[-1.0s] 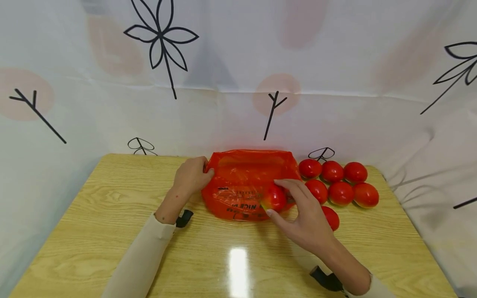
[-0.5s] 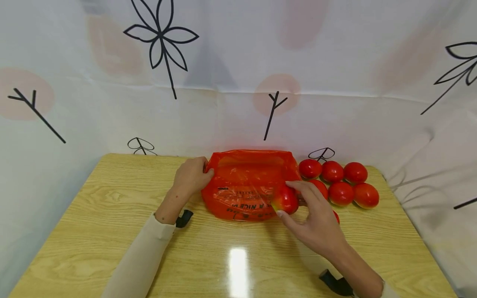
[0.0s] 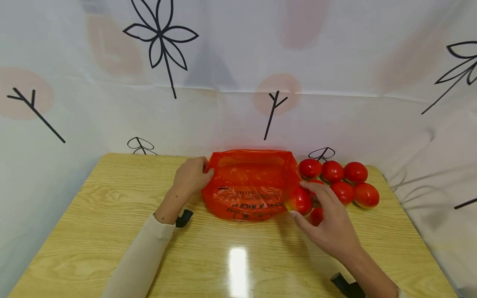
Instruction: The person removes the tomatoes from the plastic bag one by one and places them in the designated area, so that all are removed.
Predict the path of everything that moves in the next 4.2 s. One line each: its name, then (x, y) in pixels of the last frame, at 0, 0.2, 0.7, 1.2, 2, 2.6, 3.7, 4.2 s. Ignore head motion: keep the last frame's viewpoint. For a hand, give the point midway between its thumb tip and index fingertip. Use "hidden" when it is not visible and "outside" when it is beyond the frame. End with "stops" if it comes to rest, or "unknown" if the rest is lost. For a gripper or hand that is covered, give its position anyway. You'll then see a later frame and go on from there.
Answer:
red tomato: (298, 201) (307, 200) (320, 202) (331, 204) (351, 206) (360, 215) (353, 219) (352, 219)
right hand: (304, 200) (313, 200) (326, 203) (337, 204) (355, 207) (363, 217) (356, 221) (356, 220)

